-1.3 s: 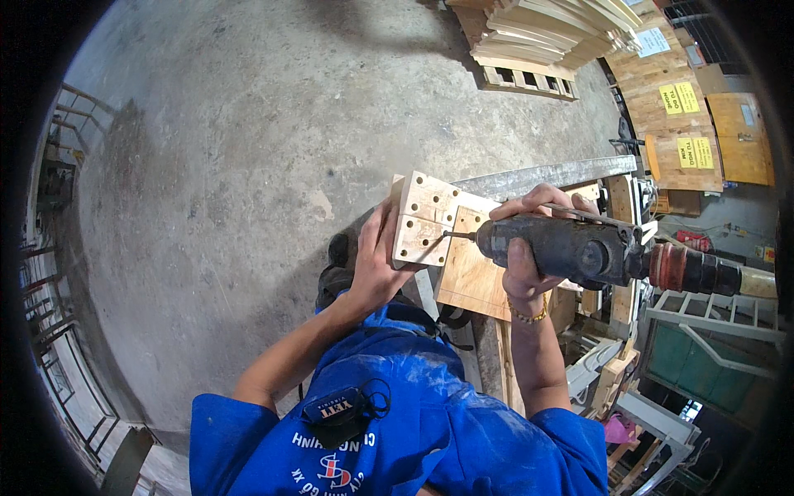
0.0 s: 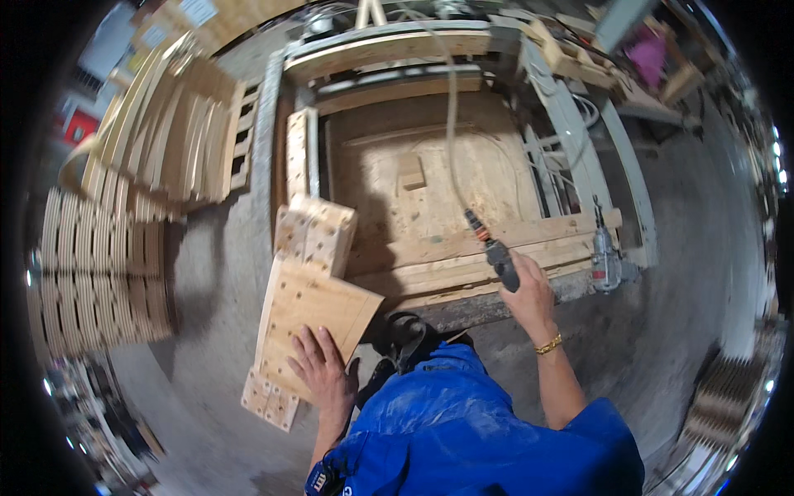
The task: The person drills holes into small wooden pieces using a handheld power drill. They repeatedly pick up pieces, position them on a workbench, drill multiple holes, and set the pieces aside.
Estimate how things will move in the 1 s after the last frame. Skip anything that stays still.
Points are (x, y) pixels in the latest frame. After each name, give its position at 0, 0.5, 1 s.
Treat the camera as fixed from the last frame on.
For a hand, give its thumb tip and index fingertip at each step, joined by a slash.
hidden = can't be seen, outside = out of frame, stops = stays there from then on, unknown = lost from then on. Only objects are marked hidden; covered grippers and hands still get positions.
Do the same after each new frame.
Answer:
wooden panel with drilled blocks: (310, 316) (302, 316) (278, 341)
left hand: (353, 364)/(321, 332) (326, 363)/(315, 333) (257, 388)/(242, 364)
right hand: (506, 287)/(513, 252) (499, 273)/(511, 241) (334, 339)/(329, 333)

